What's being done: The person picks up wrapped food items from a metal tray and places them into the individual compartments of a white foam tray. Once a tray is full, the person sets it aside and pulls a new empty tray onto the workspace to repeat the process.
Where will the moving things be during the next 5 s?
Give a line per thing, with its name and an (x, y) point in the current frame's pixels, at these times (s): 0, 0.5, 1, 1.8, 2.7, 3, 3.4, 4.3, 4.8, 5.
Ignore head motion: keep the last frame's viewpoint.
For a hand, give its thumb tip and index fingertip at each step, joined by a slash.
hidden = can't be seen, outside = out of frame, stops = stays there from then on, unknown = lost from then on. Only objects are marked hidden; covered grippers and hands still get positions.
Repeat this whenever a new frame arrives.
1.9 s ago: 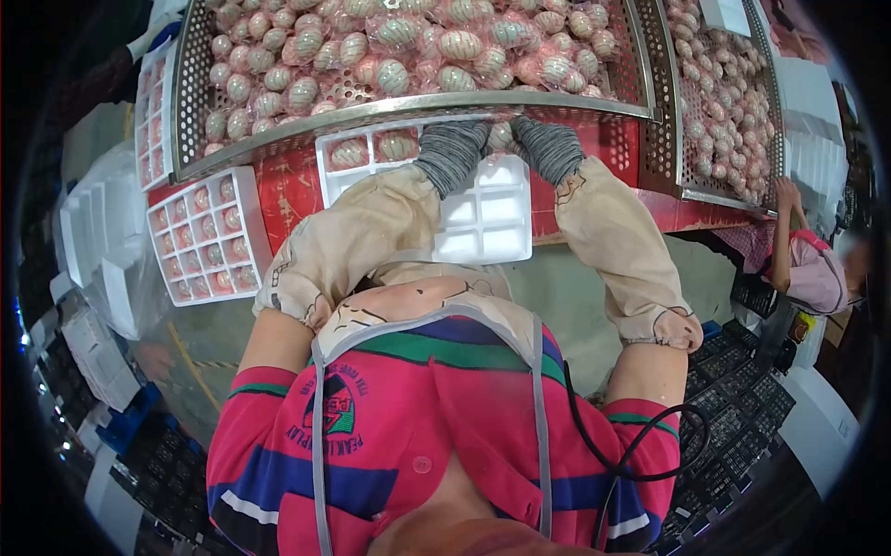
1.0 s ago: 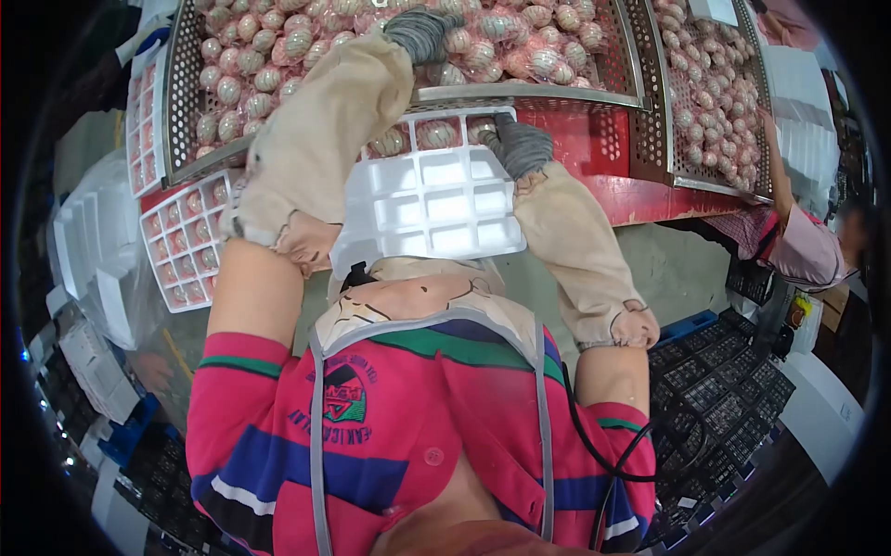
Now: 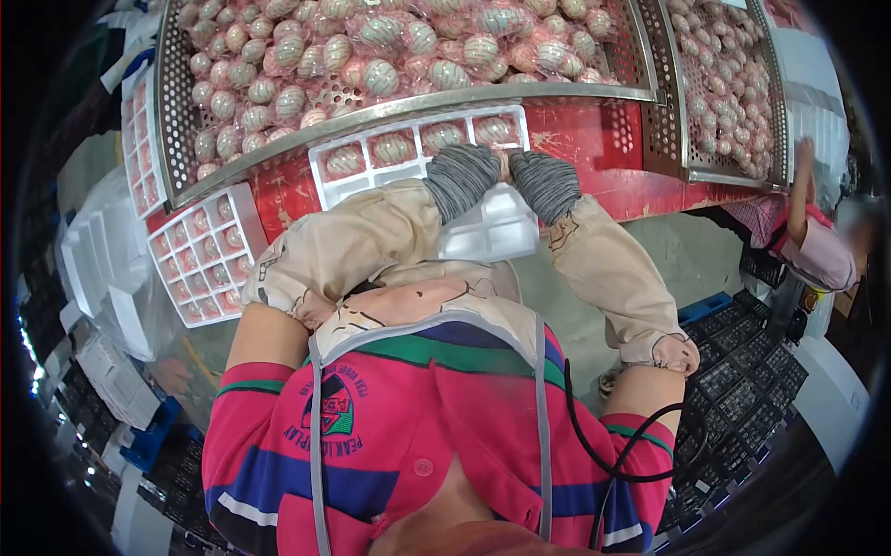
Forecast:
plastic-wrapped egg: hidden hidden (454, 7) (448, 173) stops
plastic-wrapped egg: hidden hidden hidden hidden (398, 35) (409, 195) (401, 184) (393, 187) stops
left hand: (482, 171)/(482, 162) (512, 86)/(507, 77) outside (438, 186)/(427, 174) (409, 47)/(408, 15) (402, 217)/(405, 176) (383, 203)/(379, 172) (381, 81)/(398, 67) (354, 222)/(344, 180) (336, 225)/(320, 188)
right hand: (515, 173)/(522, 162) (514, 164)/(517, 158) (509, 172)/(522, 163) (465, 185)/(469, 162) (468, 176)/(474, 168) (442, 190)/(448, 167) (407, 199)/(419, 177) (412, 189)/(413, 173) (382, 197)/(383, 176) (357, 217)/(362, 196)

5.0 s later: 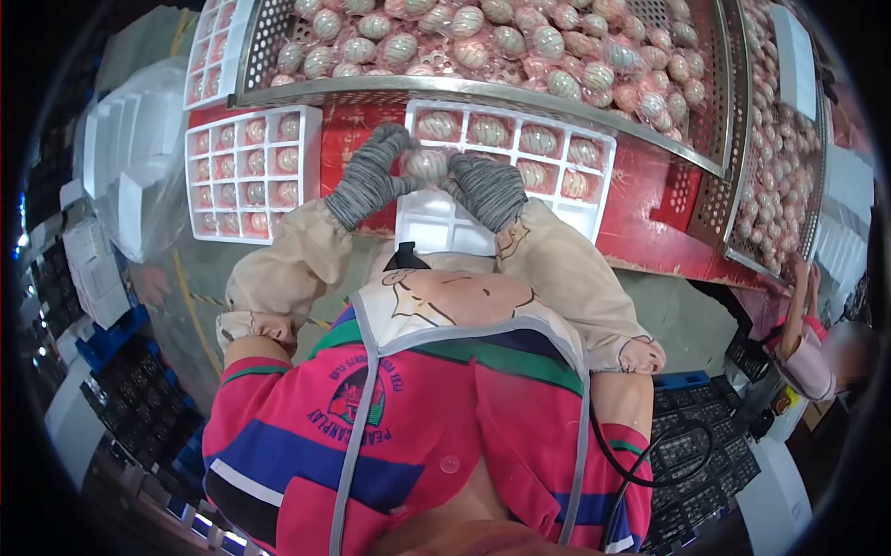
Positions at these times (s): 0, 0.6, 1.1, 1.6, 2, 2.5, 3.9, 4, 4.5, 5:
plastic-wrapped egg: (426, 165) (429, 162) (430, 161) (430, 161) (426, 162) (427, 201) stops
plastic-wrapped egg: hidden hidden hidden hidden (370, 145) (421, 150) (428, 163) stops
left hand: (418, 184)/(416, 141) (419, 163)/(414, 159) (404, 23)/(399, 13) (364, 57)/(369, 37) (335, 152)/(338, 145) (404, 200)/(398, 184) (416, 173)/(412, 158) (416, 174)/(412, 160) (411, 211)/(409, 188) (409, 208)/(409, 185)
right hand: (444, 183)/(454, 164) (441, 160)/(449, 151) (449, 166)/(454, 152) (445, 171)/(449, 155) (445, 181)/(439, 168) (452, 137)/(453, 140) (445, 167)/(451, 161) (442, 171)/(447, 165) (440, 215)/(452, 197) (432, 203)/(450, 194)

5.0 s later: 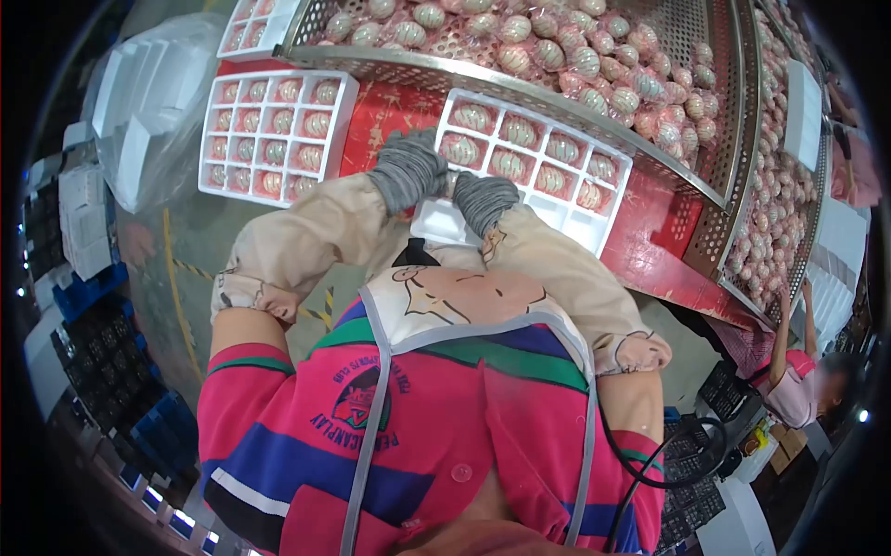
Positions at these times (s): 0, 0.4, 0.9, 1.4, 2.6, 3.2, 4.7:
plastic-wrapped egg: hidden hidden (512, 188) (501, 201) (496, 201) (506, 203) (506, 203)
left hand: (436, 189)/(438, 167) (521, 39)/(532, 26) (506, 183)/(508, 172) (483, 206)/(488, 186) (479, 197)/(477, 192) (483, 203)/(480, 196) (535, 223)/(529, 210)
right hand: (456, 190)/(474, 185) (491, 212)/(497, 189) (549, 222)/(556, 206) (518, 221)/(526, 200) (521, 218)/(524, 212) (651, 112)/(659, 89) (570, 226)/(571, 217)

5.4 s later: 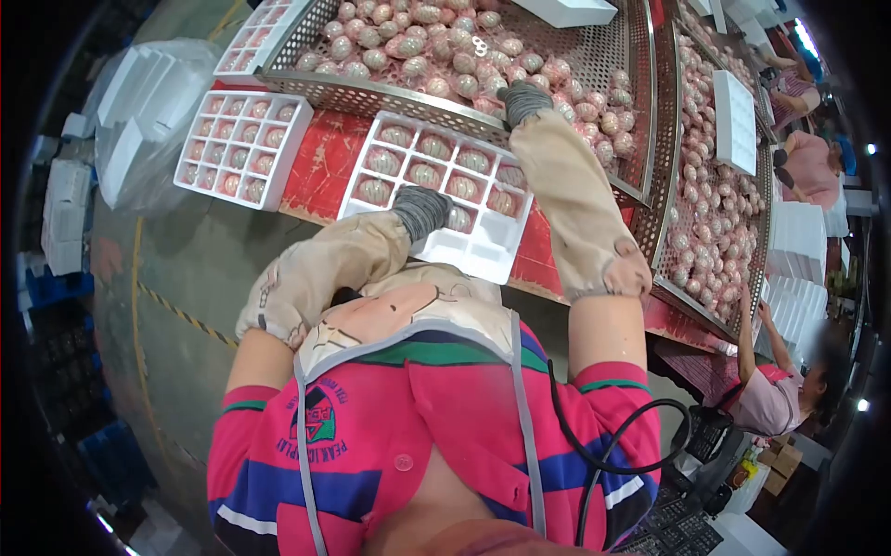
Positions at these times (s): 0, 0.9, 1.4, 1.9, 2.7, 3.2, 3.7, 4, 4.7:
plastic-wrapped egg: hidden (506, 219) (498, 230) stops
plastic-wrapped egg: hidden hidden hidden hidden (516, 91) (489, 259) (487, 259) (492, 261) (485, 259)
left hand: (435, 213)/(433, 210) (497, 230)/(503, 198) (482, 235)/(488, 218) (467, 224)/(463, 223) (528, 104)/(523, 93) (478, 266)/(479, 244) (476, 260)/(476, 251) (479, 257)/(475, 257) (536, 79)/(538, 77)
right hand: (503, 111)/(505, 96) (529, 235)/(525, 237) (506, 242)/(517, 232) (511, 245)/(516, 242) (519, 248)/(522, 239) (504, 275)/(513, 262) (499, 274)/(510, 264) (501, 266)/(509, 261) (495, 267)/(507, 264)

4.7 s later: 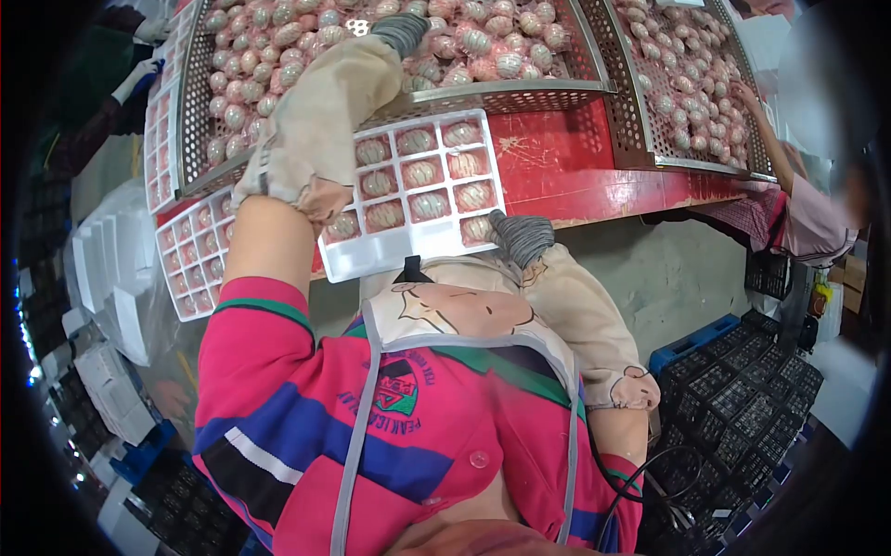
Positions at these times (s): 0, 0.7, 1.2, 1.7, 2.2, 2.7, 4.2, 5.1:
left hand: (426, 27)/(427, 23) (419, 254)/(411, 243) (418, 250)/(413, 247) (393, 147)/(395, 138) (347, 92)/(358, 77) (394, 262)/(395, 230) (299, 83)/(284, 77) (354, 273)/(346, 245)
right hand: (489, 233)/(500, 223) (455, 248)/(456, 224) (455, 237)/(454, 224) (447, 234)/(455, 229) (446, 235)/(456, 228) (442, 244)/(453, 232) (402, 242)/(411, 239) (381, 253)/(375, 238)

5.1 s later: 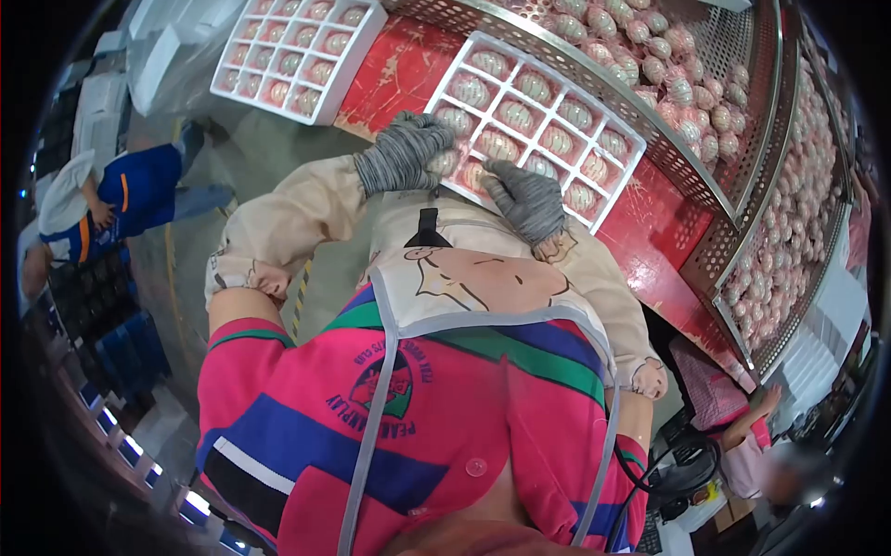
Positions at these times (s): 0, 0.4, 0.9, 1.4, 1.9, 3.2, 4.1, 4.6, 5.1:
white foam compartment tray: (528, 146) (528, 146) (528, 146) (527, 145) (485, 162) (270, 42) (331, 63) (331, 63) hidden
white foam compartment tray: hidden outside outside outside outside outside outside outside (781, 74)
plastic-wrapped egg: (614, 143) (614, 143) (614, 143) (615, 144) (578, 138) (349, 8) hidden hidden hidden
plastic-wrapped egg: (597, 168) (597, 168) (597, 168) (599, 172) (564, 170) (329, 37) hidden hidden hidden
plastic-wrapped egg: (558, 140) (558, 140) (558, 140) (559, 143) (517, 150) (295, 30) hidden hidden hidden
plastic-wrapped egg: (517, 117) (517, 117) (517, 117) (516, 115) (464, 132) hidden hidden hidden hidden
plastic-wrapped egg: (454, 121) (454, 121) (454, 121) (454, 123) (398, 165) hidden hidden hidden hidden
plastic-wrapped egg: (471, 92) (471, 92) (471, 92) (470, 90) (408, 117) hidden hidden hidden hidden
plastic-wrapped egg: (497, 145) (497, 145) (497, 145) (498, 145) (457, 173) (248, 55) hidden hidden hidden
plastic-wrapped egg: (540, 168) (540, 168) (540, 168) (542, 172) (509, 189) (279, 61) hidden hidden hidden
plastic-wrapped egg: (581, 197) (581, 197) (581, 197) (581, 200) (558, 208) (311, 69) hidden hidden hidden
plastic-wrapped egg: hidden hidden hidden (562, 232) (546, 256) (286, 102) hidden hidden hidden
plastic-wrapped egg: hidden hidden hidden (523, 205) (498, 234) (261, 91) hidden hidden hidden
plastic-wrapped egg: (476, 177) (477, 177) (478, 178) (479, 178) (445, 216) (228, 82) hidden hidden hidden
plastic-wrapped egg: (443, 160) (435, 157) (432, 154) (433, 157) (387, 213) (201, 75) hidden hidden hidden
left hand: (435, 174)/(451, 144) (415, 168)/(421, 139) (423, 159)/(423, 135) (450, 114)/(440, 98) (382, 169)/(374, 133) (216, 32)/(217, 19) (397, 217)/(399, 207) (732, 12)/outside (786, 127)/(773, 88)
right hand: (489, 183)/(491, 163) (447, 173)/(463, 161) (433, 173)/(443, 163) (621, 201)/(640, 189) (591, 203)/(563, 173) (294, 68)/(339, 41) (629, 243)/(625, 241) (674, 220)/(690, 215) (679, 222)/(693, 214)

